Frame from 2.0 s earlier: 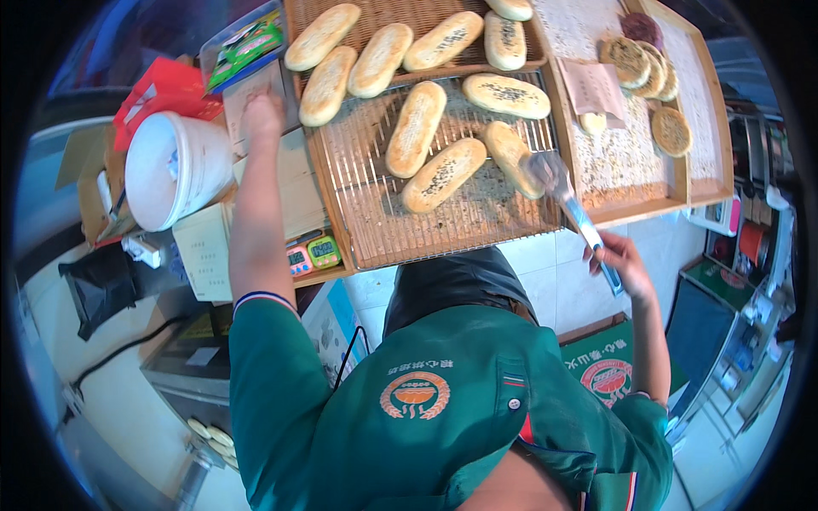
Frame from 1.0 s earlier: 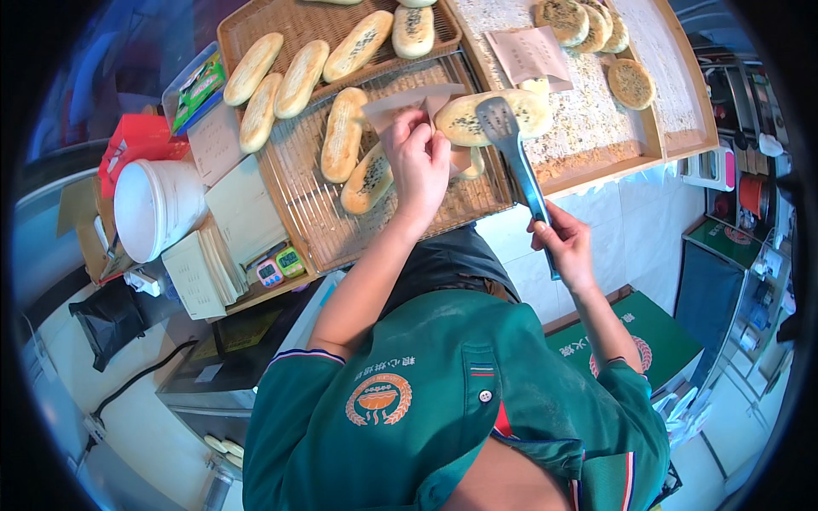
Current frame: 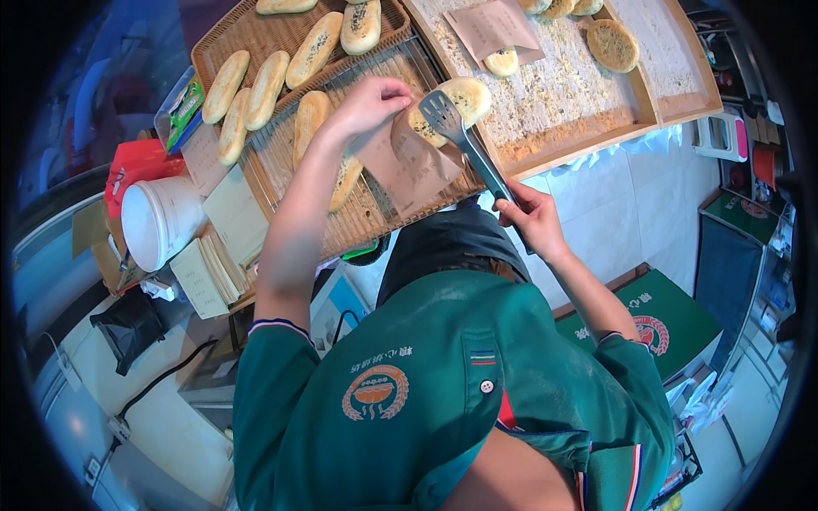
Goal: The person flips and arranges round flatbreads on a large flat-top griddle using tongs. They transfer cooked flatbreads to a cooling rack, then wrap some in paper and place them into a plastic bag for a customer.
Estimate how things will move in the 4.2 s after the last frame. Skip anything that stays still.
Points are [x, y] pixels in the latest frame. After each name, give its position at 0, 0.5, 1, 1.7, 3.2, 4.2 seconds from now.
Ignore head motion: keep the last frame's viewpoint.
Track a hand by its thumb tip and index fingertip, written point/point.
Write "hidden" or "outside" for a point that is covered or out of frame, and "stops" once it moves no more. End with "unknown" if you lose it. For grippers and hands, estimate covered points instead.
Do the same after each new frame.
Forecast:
metal tongs: [473, 156] [543, 130] [491, 64] [647, 88] [402, 193] [524, 192]
small pinkish-brown paper bag: [409, 166] [481, 42] [492, 39] [507, 36] stops
oblong sesame flatbread: [451, 109] hidden hidden [501, 62] stops
round seeded flatbread: [612, 46] [612, 46] [612, 46] [613, 44] [360, 165] [460, 124]
large tan paper bag: [198, 278] [198, 278] [198, 278] [201, 278] [234, 225] [432, 134]
left hand: [408, 102]/[413, 99] [538, 62]/[543, 67] [226, 227]/[210, 227] [205, 259]/[193, 258] [252, 242]/[251, 244] [495, 146]/[485, 153]
right hand: [496, 203]/[496, 181] [547, 156]/[545, 142] [496, 60]/[484, 70] [649, 129]/[662, 118] [439, 224]/[424, 208] [544, 214]/[529, 194]

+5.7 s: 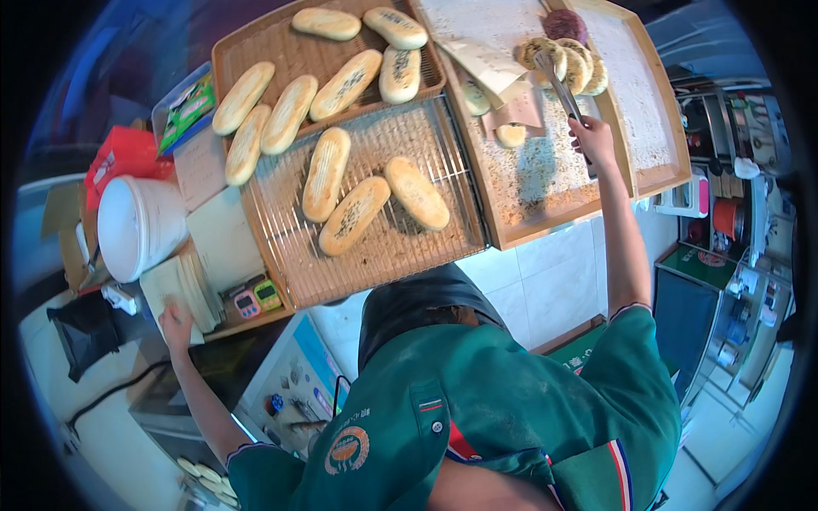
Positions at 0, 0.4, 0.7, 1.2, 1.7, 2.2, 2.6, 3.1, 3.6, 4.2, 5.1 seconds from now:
metal tongs: [565, 102] [583, 134] [470, 216] [461, 250] [477, 255] [496, 247] [534, 127] [631, 122] [622, 121] stops
round seeded flatbread: [542, 60] [569, 74] [425, 173] [435, 219] [444, 221] [508, 140] [552, 84] [530, 75] stops
large tan paper bag: [170, 294] [162, 308] [328, 187] [369, 199] [386, 216] [458, 182] [537, 68] [497, 58] [504, 63] stops
left hand: [185, 315]/[174, 310] [179, 311]/[178, 313] [369, 215]/[361, 211] [401, 216]/[392, 226] [427, 221]/[420, 227] [482, 229]/[471, 229] [546, 77]/[539, 73] [541, 73]/[527, 58] [526, 231]/[521, 223] [540, 297]/[545, 286] [518, 305]/[514, 297]
right hand: [570, 120]/[574, 123] [586, 161]/[578, 156] [498, 261]/[485, 238] [496, 284]/[493, 262] [503, 277]/[487, 266] [513, 263]/[495, 249] [541, 121]/[528, 125] [635, 156]/[634, 154] [636, 119]/[647, 113] [574, 243]/[570, 242] [578, 203]/[582, 195]

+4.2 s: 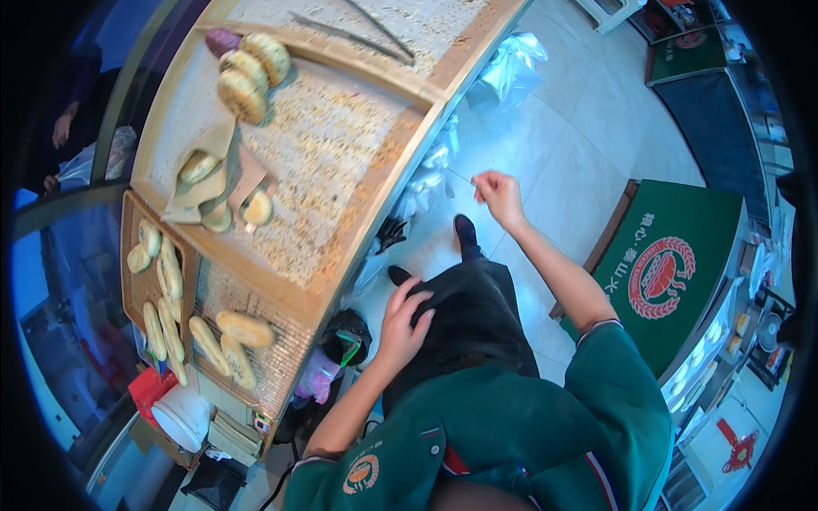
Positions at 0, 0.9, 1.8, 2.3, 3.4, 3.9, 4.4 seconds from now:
clear plastic bag: hidden hidden [464, 165] [501, 272] [255, 273] [141, 238] [121, 203]
left hand: [432, 312]/[429, 297] [453, 306]/[446, 299] [465, 278]/[461, 272] [478, 235]/[487, 232] [227, 284]/[224, 279] [114, 263]/[118, 257] [147, 252]/[153, 237]
right hand: [476, 186]/[474, 187] [456, 132]/[452, 120] [474, 161]/[483, 158] [517, 226]/[512, 214] [233, 221]/[241, 227] [129, 184]/[119, 182] [220, 141]/[238, 113]

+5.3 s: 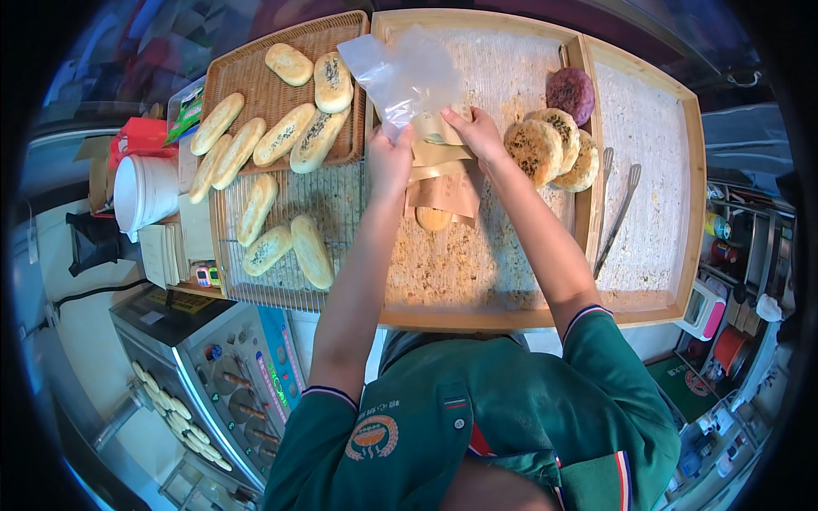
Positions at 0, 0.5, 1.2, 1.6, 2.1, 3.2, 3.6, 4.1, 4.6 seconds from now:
small pinkish-brown paper bag: [445, 193] [445, 193] [445, 193] [445, 193] [445, 193] [470, 151] [470, 163] [503, 168] [495, 366]
oblong sesame flatbread: [433, 218] [433, 218] [433, 218] [433, 218] [433, 218] [435, 217] [470, 214] hidden hidden
small pinkish-brown paper bag: hidden hidden [423, 138] [423, 138] [423, 138] [431, 149] [436, 162] [462, 174] [534, 365]
oblong sesame flatbread: [399, 166] [399, 166] [399, 166] [399, 166] [399, 166] [435, 208] [445, 213] [476, 232] [476, 253]
large tan paper bag: [435, 158] [441, 177] [527, 318] [481, 331] [487, 309] [481, 302] [481, 302] [481, 302] hidden
large tan paper bag: [435, 133] [446, 153] [550, 308] [499, 312] [487, 294] [478, 286] [478, 286] [478, 286] hidden
clear plastic bag: [403, 77] [393, 90] [423, 219] [448, 268] [486, 285] [475, 299] [475, 299] [475, 299] [511, 291]
left hand: [409, 127]/[402, 121] [418, 153]/[402, 131] [372, 183]/[357, 156] [453, 288]/[465, 238] [422, 310]/[432, 301] [431, 171]/[435, 169] [432, 178]/[409, 160] [465, 220]/[437, 161] [493, 287]/[501, 291]
right hand: [442, 109]/[454, 112] [467, 116]/[473, 89] [575, 297]/[549, 258] [512, 273]/[480, 237] [520, 265]/[516, 254] [453, 149]/[476, 138] [457, 176]/[487, 160] [489, 178]/[477, 163] [552, 370]/[503, 327]

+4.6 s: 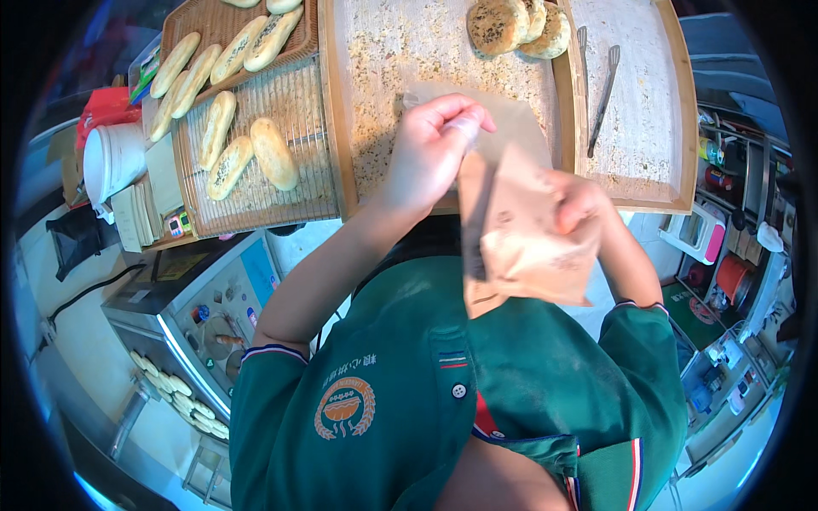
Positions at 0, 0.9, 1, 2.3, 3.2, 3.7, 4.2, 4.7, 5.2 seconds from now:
small pinkish-brown paper bag: [492, 243] [438, 115] [427, 117] [359, 168] hidden hidden hidden hidden hidden
oblong sesame flatbread: hidden hidden hidden [358, 172] [345, 198] [354, 202] hidden hidden hidden
small pinkish-brown paper bag: [539, 233] [442, 114] [435, 119] [361, 133] [395, 133] [408, 133] [450, 142] [460, 148] [457, 158]
oblong sesame flatbread: [436, 103] [441, 152] [423, 170] [331, 154] [368, 155] [380, 155] [474, 172] [436, 167] [416, 192]
round seeded flatbread: hidden hidden hidden [400, 205] [406, 212] [415, 213] [421, 210] [425, 207] hidden
large tan paper bag: hidden hidden hidden [395, 213] [398, 219] [405, 220] [446, 212] [422, 214] [418, 204]
round seeded flatbread: hidden hidden hidden [415, 171] [411, 195] [430, 179] [436, 179] [423, 181] [410, 185]
large tan paper bag: hidden hidden hidden [415, 186] [401, 202] [420, 198] [432, 193] [425, 194] [401, 202]
clear plastic bag: [492, 128] [451, 136] [446, 139] [405, 177] [414, 180] [423, 170] [434, 164] [426, 172] [426, 175]
left hand: [470, 124]/[481, 131] [457, 262]/[458, 256] [433, 243]/[440, 237] [344, 131]/[362, 105] [345, 145]/[361, 111] [357, 150]/[363, 115] [421, 199]/[413, 173] [370, 171]/[379, 162] [372, 130]/[371, 113]
right hand: [564, 226]/[494, 190] [452, 110]/[463, 121] [470, 116]/[480, 109] [445, 204]/[444, 197] [379, 150]/[392, 143] [399, 117]/[398, 112] [471, 105]/[471, 109] [475, 132]/[481, 133] [496, 223]/[496, 215]

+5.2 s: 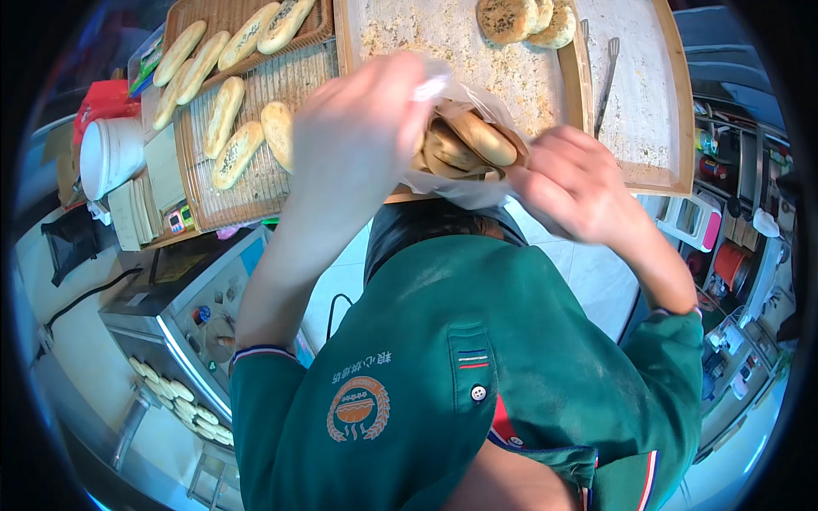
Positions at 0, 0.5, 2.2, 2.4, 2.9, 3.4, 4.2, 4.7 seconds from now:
metal tongs: [602, 82] [602, 82] [602, 82] [602, 82] [631, 59] [277, 51] [188, 69] [179, 83]
clear plastic bag: [463, 143] [435, 121] outside stops
plain oblong flatbread: [179, 52] [179, 52] [179, 52] [179, 52] [179, 52] [179, 52] [160, 51] [148, 53]
left hand: [414, 95]/[415, 78] [439, 117]/[446, 108] outside [418, 29]/[487, 44] [285, 239]/[271, 227] [233, 246]/[220, 233] [169, 113]/[171, 117] [175, 117]/[172, 124]
right hand: [528, 192]/[532, 181] [475, 116]/[464, 68] outside [572, 48]/[592, 22] [614, 87]/[621, 84] [297, 74]/[305, 57] [184, 67]/[184, 79] [178, 79]/[176, 94]

